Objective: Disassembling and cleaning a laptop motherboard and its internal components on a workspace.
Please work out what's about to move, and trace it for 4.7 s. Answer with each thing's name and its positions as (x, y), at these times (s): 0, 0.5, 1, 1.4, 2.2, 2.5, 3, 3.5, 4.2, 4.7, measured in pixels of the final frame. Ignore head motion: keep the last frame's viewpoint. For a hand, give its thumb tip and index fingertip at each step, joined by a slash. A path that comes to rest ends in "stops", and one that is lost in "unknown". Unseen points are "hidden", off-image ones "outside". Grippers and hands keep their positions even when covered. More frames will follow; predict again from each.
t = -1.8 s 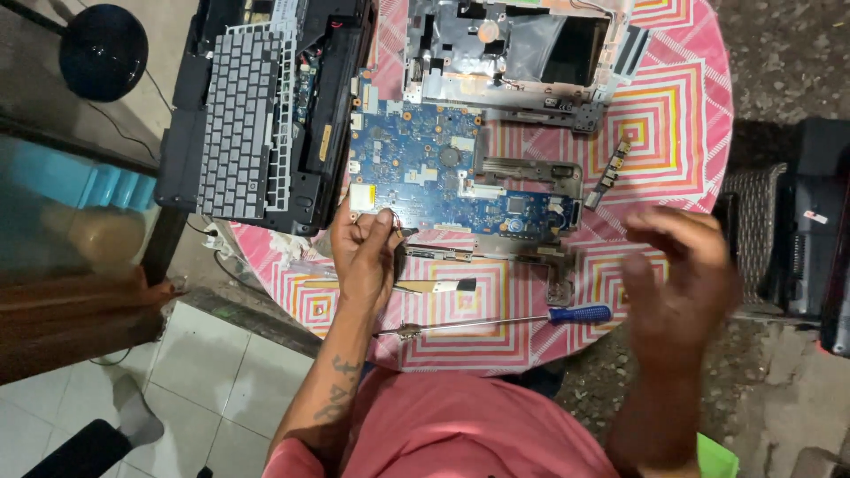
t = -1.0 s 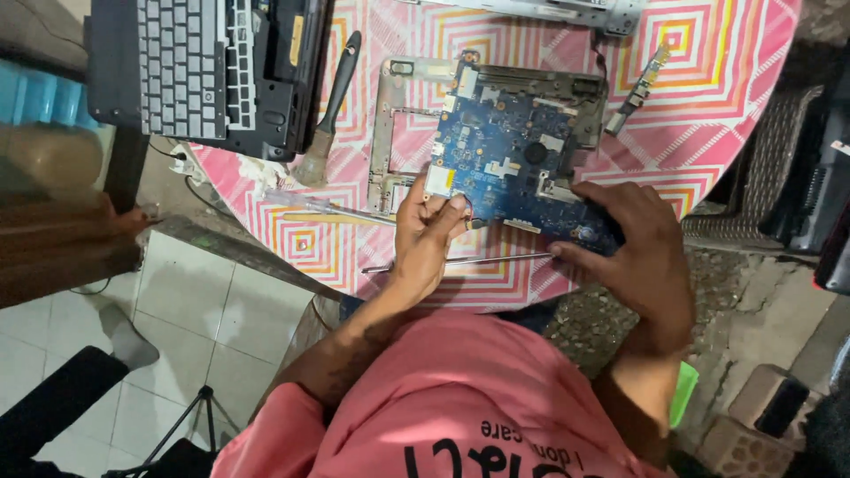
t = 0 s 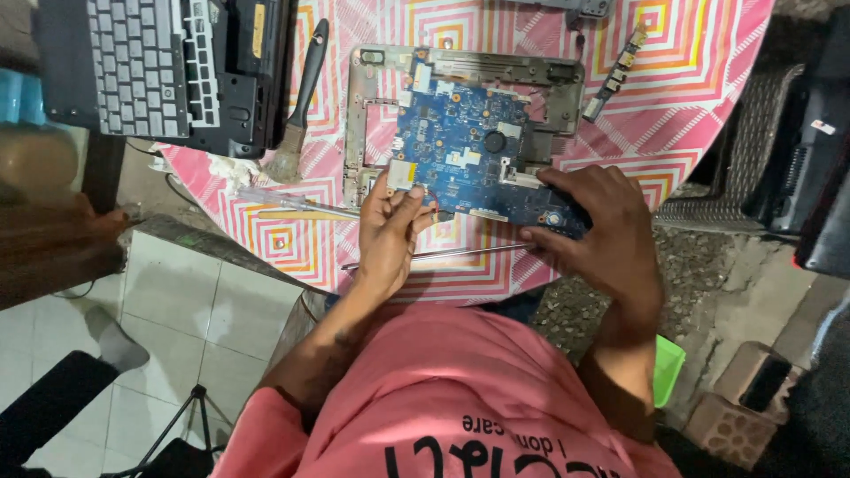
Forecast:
blue laptop motherboard: (473, 157) (428, 149) (392, 116) (392, 99) (394, 131) (409, 143) (451, 149) (520, 102) (550, 152) (469, 133)
left hand: (414, 194)/(398, 158) (367, 183)/(361, 166) (328, 165)/(311, 139) (322, 151)/(305, 122) (305, 134)/(322, 106) (326, 113)/(354, 92) (370, 102)/(387, 123) (410, 144)/(430, 131) (347, 147)/(436, 128) (399, 157)/(417, 157)
right hand: (523, 239)/(539, 174) (607, 182)/(617, 152) (628, 170)/(630, 153) (646, 171)/(640, 157) (620, 163)/(626, 145) (556, 144)/(567, 100) (521, 141)/(516, 114) (581, 120)/(591, 91) (607, 197)/(629, 153) (477, 194)/(469, 200)

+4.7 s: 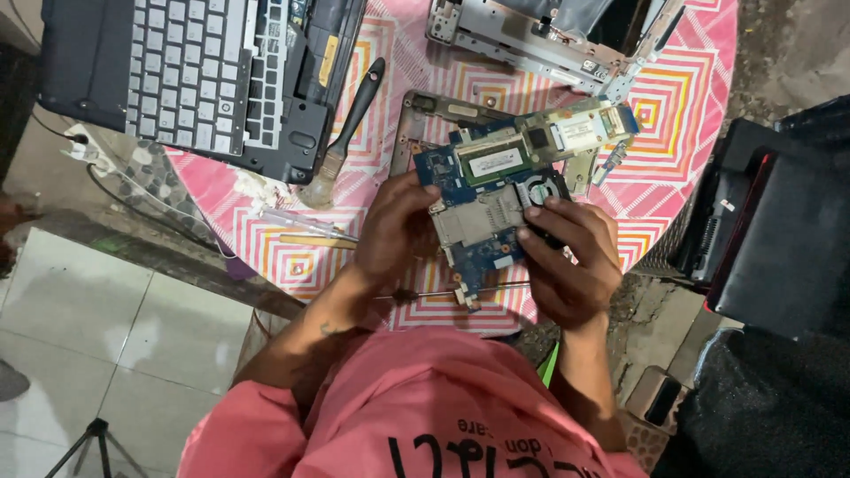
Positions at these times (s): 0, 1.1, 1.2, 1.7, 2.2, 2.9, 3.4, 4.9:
blue laptop motherboard: (507, 179) (518, 204) (513, 203) (498, 198) (490, 188) (477, 177) (473, 173) (505, 160)
left hand: (431, 191)/(442, 192) (440, 185)/(448, 168) (436, 182)/(443, 166) (436, 206)/(432, 172) (401, 195)/(408, 173) (375, 191)/(386, 181) (383, 198)/(393, 188) (401, 204)/(402, 171)
right hand: (521, 233)/(510, 237) (520, 274)/(547, 231) (517, 279)/(541, 235) (514, 270)/(531, 230) (498, 255)/(512, 232) (485, 236)/(499, 215) (481, 233)/(492, 212) (522, 222)/(556, 188)

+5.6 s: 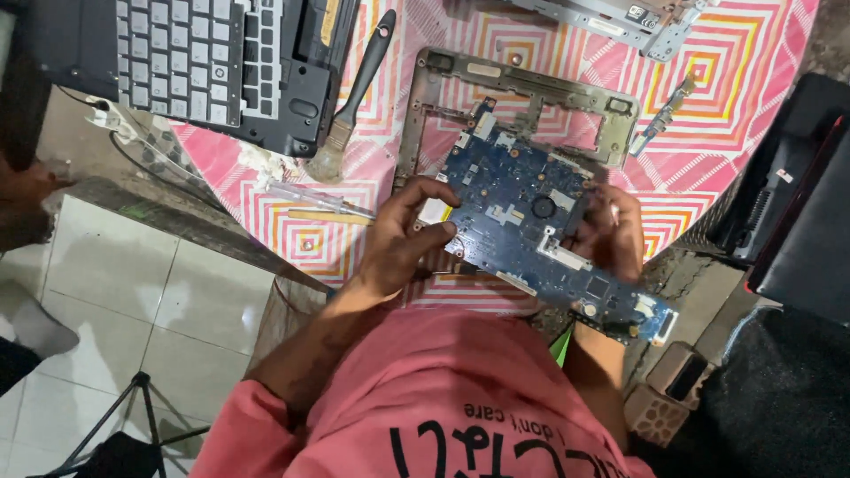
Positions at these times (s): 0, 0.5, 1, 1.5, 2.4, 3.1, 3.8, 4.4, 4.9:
blue laptop motherboard: (525, 219) (507, 186) (497, 173) (487, 136) (497, 55) (502, 86) stops
small narrow port circuit board: (664, 116) (664, 116) (664, 116) (664, 116) (719, 135) (456, 166) (461, 256) (266, 270) (276, 250)
left hand: (454, 229)/(456, 202) (449, 214)/(429, 163) (447, 207)/(416, 141) (433, 170)/(408, 100) (432, 77)/(402, 25) (394, 120)/(396, 64) (457, 261)/(458, 241) (287, 254)/(289, 242) (283, 243)/(285, 212)
right hand: (623, 217)/(614, 188) (619, 238)/(624, 210) (627, 224)/(634, 190) (670, 191)/(660, 173) (695, 138)/(709, 132) (459, 186)/(468, 170) (467, 269)/(471, 259) (417, 282)/(420, 273) (483, 277)/(482, 256)

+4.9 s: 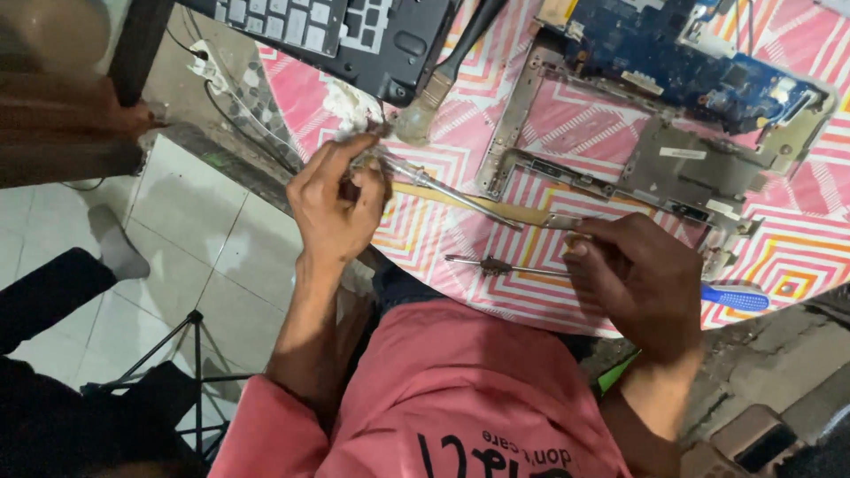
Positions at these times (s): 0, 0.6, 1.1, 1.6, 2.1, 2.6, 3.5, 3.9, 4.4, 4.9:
small narrow port circuit board: (353, 179) (416, 190) (425, 190) (437, 191) stops
long wooden-handled paintbrush: (478, 203) (478, 203) (568, 214) (682, 158) (633, 137) (605, 204) (669, 168) (674, 163) (700, 166) (714, 148)
left hand: (360, 175)/(368, 140) (418, 196)/(434, 159) (441, 186)/(436, 170) (446, 197)/(446, 155) (443, 202)/(454, 156) (451, 191)/(457, 161) (456, 189)/(458, 162) (461, 186)/(464, 166) stops
right hand: (578, 252)/(582, 228) (611, 253)/(623, 231) (607, 252)/(619, 248) (582, 140)/(589, 128) (555, 145)/(551, 135) (537, 213)/(532, 198) (542, 175)/(542, 162) (548, 170)/(544, 166) (553, 177)/(546, 191) (555, 165)/(545, 180)

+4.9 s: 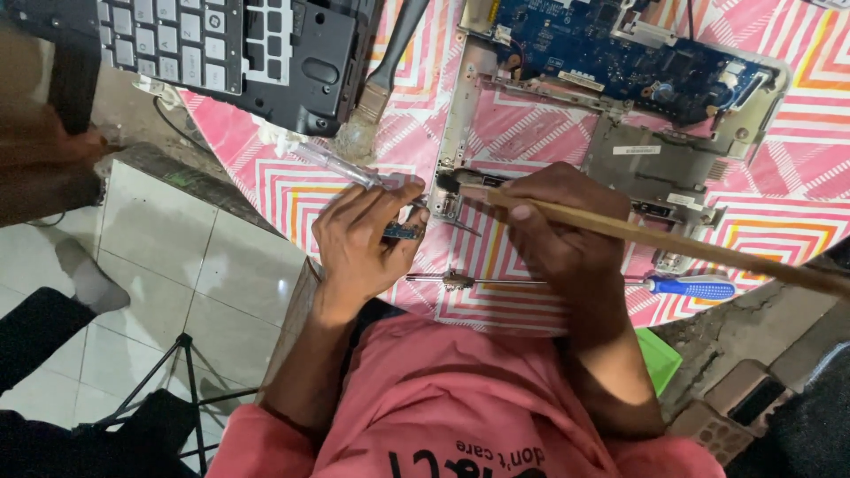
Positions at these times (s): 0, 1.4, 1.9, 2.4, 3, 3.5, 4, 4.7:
small narrow port circuit board: (404, 230) (401, 226) (401, 227) (400, 223) (407, 279) (402, 270) (450, 274) (503, 206)
long wooden-handled paintbrush: (651, 238) (645, 230) (644, 247) (670, 228) (642, 313) (553, 275) (560, 255) (515, 253)
left hand: (427, 209)/(426, 189) (425, 209)/(426, 185) (425, 208)/(425, 185) (428, 207)/(426, 183) (448, 258)/(449, 236) (420, 267)/(408, 265) (459, 270)/(477, 259) (452, 193)/(454, 161)
right hand: (515, 196)/(507, 210) (506, 213)/(493, 220) (515, 199)/(499, 219) (547, 187)/(521, 203) (512, 273)/(499, 285) (632, 283)/(645, 274) (590, 270)/(597, 247) (541, 242)/(547, 216)

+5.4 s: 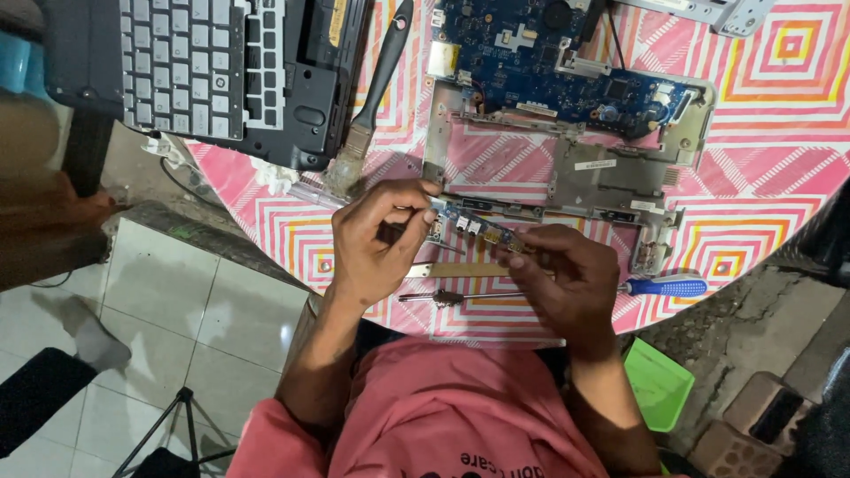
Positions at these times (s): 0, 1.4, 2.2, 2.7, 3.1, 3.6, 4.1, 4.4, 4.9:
small narrow port circuit board: (475, 227) (462, 154) (463, 202) (451, 195) (442, 193) (457, 178) (430, 166) (429, 163) (430, 154)
left hand: (434, 205)/(431, 207) (418, 204)/(424, 208) (441, 222)/(434, 205) (439, 227)/(434, 218) (429, 225)/(433, 206) (426, 218)/(418, 195) (402, 207)/(412, 202) stops
right hand: (506, 258)/(515, 239) (469, 198)/(485, 190) (506, 183)/(503, 164) (478, 183)/(488, 151) (449, 206)/(459, 183) (464, 182)/(467, 152) (441, 172)/(443, 147) (444, 171)/(446, 149) (443, 165)/(446, 145)

